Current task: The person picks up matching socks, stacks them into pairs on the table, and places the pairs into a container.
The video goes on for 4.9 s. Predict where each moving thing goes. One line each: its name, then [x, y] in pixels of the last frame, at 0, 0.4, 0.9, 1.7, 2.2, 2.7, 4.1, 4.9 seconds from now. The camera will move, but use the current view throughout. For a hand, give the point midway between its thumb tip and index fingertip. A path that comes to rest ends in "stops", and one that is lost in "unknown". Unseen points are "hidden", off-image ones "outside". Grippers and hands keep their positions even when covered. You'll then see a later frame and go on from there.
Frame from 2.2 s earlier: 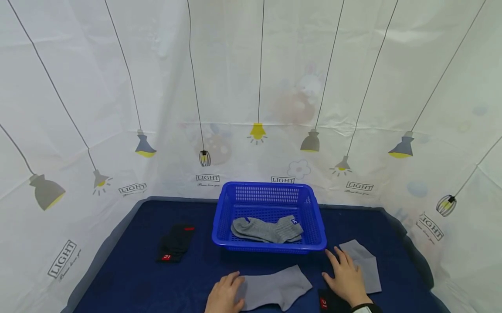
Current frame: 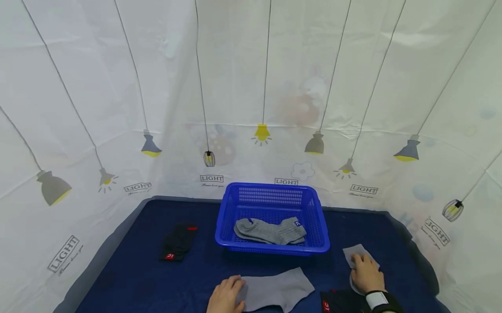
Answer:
plain gray sock: [358, 259] [356, 258] [358, 259] [352, 270] [337, 273] [309, 276] [255, 281] [256, 281]
right hand: [349, 260] [354, 261] [356, 260] [351, 265] [337, 272] [310, 274] [262, 278] [261, 279]

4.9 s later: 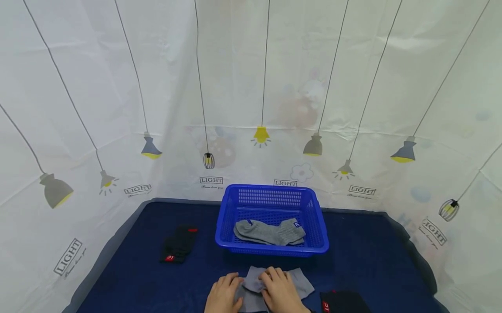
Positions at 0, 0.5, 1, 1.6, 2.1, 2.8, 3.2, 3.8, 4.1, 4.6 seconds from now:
plain gray sock: [256, 282] [257, 282] [262, 282] [263, 282] [265, 283] [270, 287] stops
left hand: [244, 285] [249, 278] [255, 278] [256, 282] [255, 282] [248, 280] [244, 284] [239, 285] stops
right hand: [261, 280] [261, 283] [260, 294] [266, 297] [269, 295] [289, 273] [302, 269] [309, 271] [308, 273] [303, 269]

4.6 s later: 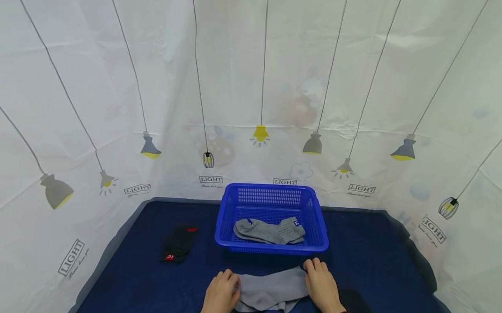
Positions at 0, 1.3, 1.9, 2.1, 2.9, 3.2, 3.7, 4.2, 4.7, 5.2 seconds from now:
plain gray sock: [273, 288] [285, 283] [279, 285] [279, 285] [279, 283] [279, 283] [258, 291] [246, 285] [238, 283] [248, 286]
left hand: [239, 284] [231, 298] unknown
right hand: [303, 267] [249, 279] [234, 285] [233, 283] [240, 278] [242, 274] [242, 263] [234, 253] [223, 247] [238, 253]

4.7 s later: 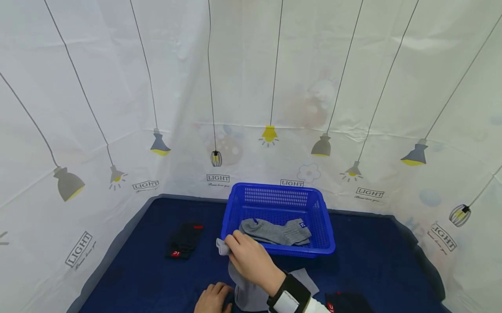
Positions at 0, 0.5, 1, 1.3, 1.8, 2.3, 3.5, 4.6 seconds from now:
plain gray sock: [245, 283] [254, 286] [267, 284] [274, 286] [281, 287] [288, 288] stops
left hand: [233, 292] [235, 292] [239, 292] [240, 293] [242, 292] [243, 292] [262, 284] [258, 283]
right hand: [230, 245] [245, 252] [267, 258] [277, 265] [293, 267] [311, 266] [315, 270] [318, 270]

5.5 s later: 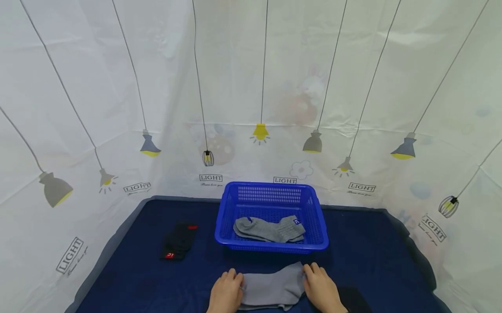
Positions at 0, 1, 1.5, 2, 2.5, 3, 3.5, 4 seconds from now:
left hand: [242, 283] [242, 285] [240, 285] [241, 287] [235, 281] [235, 282] [232, 281] [230, 283]

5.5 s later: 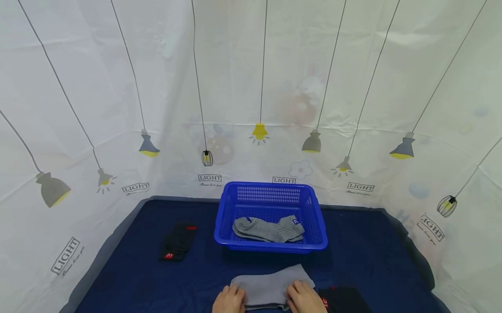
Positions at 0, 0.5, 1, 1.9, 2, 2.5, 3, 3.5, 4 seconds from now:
right hand: [288, 293] [287, 299] [293, 287] [299, 276] stops

